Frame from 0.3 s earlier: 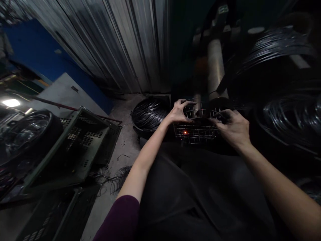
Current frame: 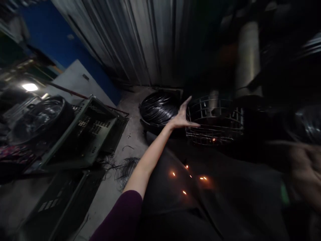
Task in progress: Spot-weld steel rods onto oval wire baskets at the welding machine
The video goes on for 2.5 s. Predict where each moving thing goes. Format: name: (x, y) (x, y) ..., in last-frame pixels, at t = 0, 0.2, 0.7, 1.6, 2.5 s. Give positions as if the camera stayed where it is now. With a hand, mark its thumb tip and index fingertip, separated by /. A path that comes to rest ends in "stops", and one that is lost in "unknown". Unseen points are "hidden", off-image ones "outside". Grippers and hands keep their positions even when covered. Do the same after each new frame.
oval wire basket: (214, 121) (212, 117) (204, 131) (213, 131) (211, 126)
left hand: (201, 126)/(192, 96) (197, 127)/(185, 100) (192, 140)/(190, 114) (212, 149)/(212, 122) (210, 135)/(213, 111)

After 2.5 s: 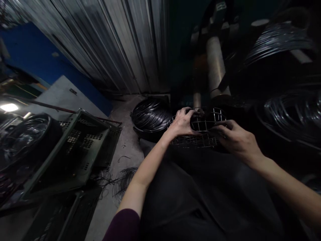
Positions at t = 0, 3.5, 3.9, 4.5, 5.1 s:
oval wire basket frame: hidden (125, 191) (145, 187) (194, 177) (198, 176)
left hand: (199, 136)/(198, 114) (139, 192)/(137, 190) unknown

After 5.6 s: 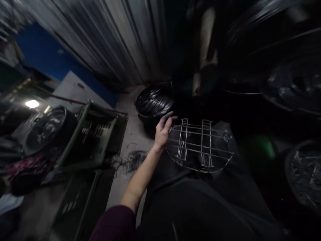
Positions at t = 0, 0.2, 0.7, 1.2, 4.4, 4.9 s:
oval wire rings: hidden hidden hidden hidden (194, 127) (201, 140)
left hand: (171, 119)/(173, 114) (181, 119)/(199, 116) (173, 122)/(175, 119) (177, 130)/(175, 124) (158, 102)/(160, 103) (175, 111)/(178, 113)

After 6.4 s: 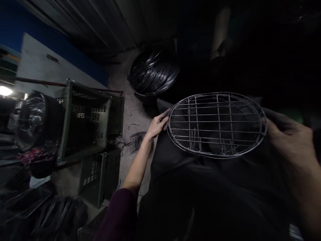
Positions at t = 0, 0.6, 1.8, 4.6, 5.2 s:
oval wire basket frame: (216, 129) (218, 128) (217, 127) (226, 119) (217, 115)
left hand: (170, 115)/(171, 108) (173, 118)/(173, 110) (174, 117)/(175, 108) (201, 135)/(204, 94) (196, 128)/(202, 102)
right hand: (254, 117)/(257, 110) (241, 120)/(248, 117) (256, 120)/(257, 114) (262, 141)/(263, 140) (208, 123)/(205, 113)

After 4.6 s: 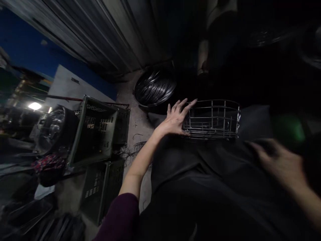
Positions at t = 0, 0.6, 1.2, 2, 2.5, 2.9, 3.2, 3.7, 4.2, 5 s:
oval wire basket frame: (211, 120) (206, 118) (208, 93) (211, 83) (211, 83) (211, 79) (207, 74) (206, 75) (198, 87) (204, 94)
left hand: (195, 138)/(195, 102) (191, 132)/(193, 109) (195, 115)/(195, 89) (195, 101)/(200, 74) (193, 97)/(199, 69) (196, 92)/(198, 63) (195, 84)/(197, 56) (182, 93)/(169, 65) (180, 104)/(162, 75) (192, 114)/(191, 89)
right hand: (254, 143)/(259, 143) (199, 126)/(197, 118) (208, 106)/(199, 104) (211, 91)/(202, 90) (209, 87)/(205, 83) (211, 80)/(210, 75) (216, 63)/(227, 65) (266, 101)/(252, 108) (242, 113)/(240, 104) (212, 103)/(201, 98)

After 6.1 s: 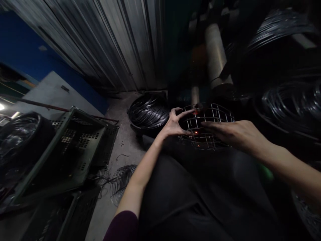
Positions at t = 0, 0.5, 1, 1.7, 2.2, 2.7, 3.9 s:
oval wire basket frame: (205, 127) (204, 121) (204, 114) (200, 108) (197, 114) (204, 133) (203, 124)
short steel rods: hidden hidden hidden outside (304, 180) (250, 153) (211, 137)
left hand: (194, 136)/(192, 110) (194, 126)/(190, 102) (188, 121)/(181, 93) (187, 122)/(170, 96) (185, 122)/(162, 99) (196, 148)/(190, 116) (196, 136)/(197, 115)
right hand: (214, 128)/(202, 123) (213, 115)/(215, 115) (272, 126)/(272, 123) outside unknown

